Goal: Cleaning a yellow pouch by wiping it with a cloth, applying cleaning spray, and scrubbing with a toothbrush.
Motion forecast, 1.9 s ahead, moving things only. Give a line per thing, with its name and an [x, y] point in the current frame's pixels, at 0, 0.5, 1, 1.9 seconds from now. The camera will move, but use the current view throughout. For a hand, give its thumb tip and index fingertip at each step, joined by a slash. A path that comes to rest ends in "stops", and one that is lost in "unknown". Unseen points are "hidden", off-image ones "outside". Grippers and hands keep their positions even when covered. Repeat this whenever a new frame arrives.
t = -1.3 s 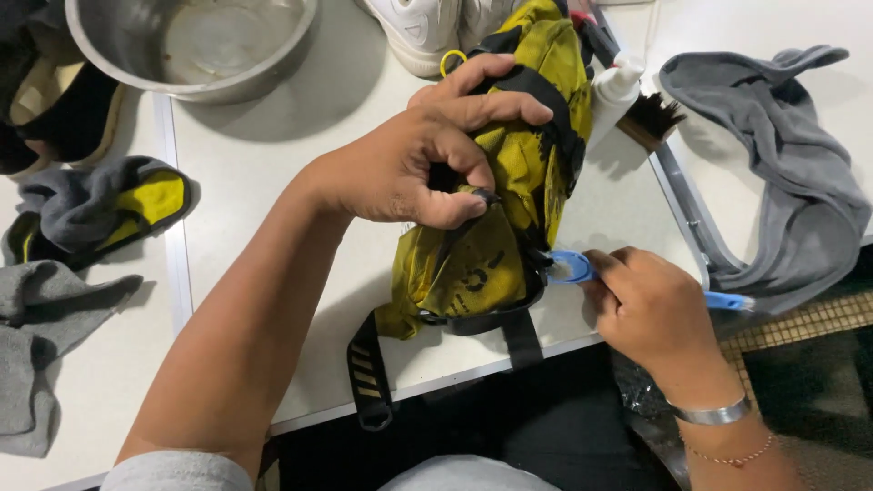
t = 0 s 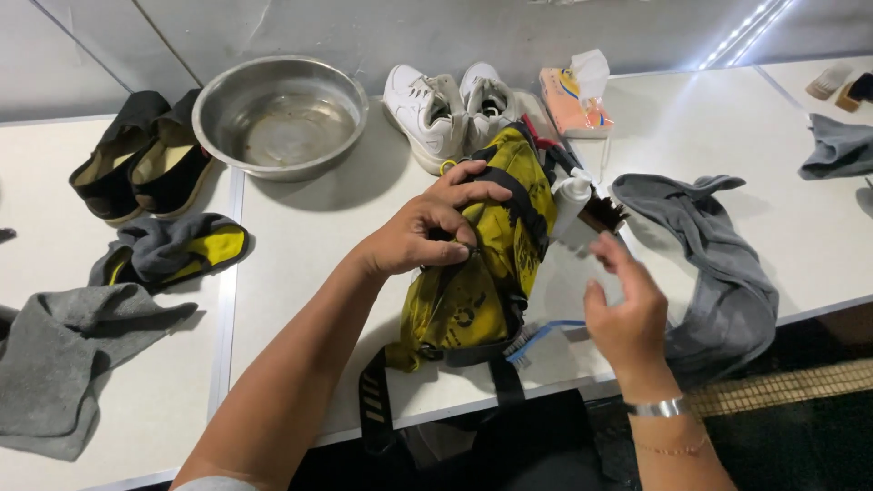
white pump spray bottle: [569, 202] [579, 197] [526, 310] [499, 308]
right hand: [590, 283]/[596, 241] [572, 211]/[606, 168] [530, 320]/[549, 257] [494, 311]/[505, 269]

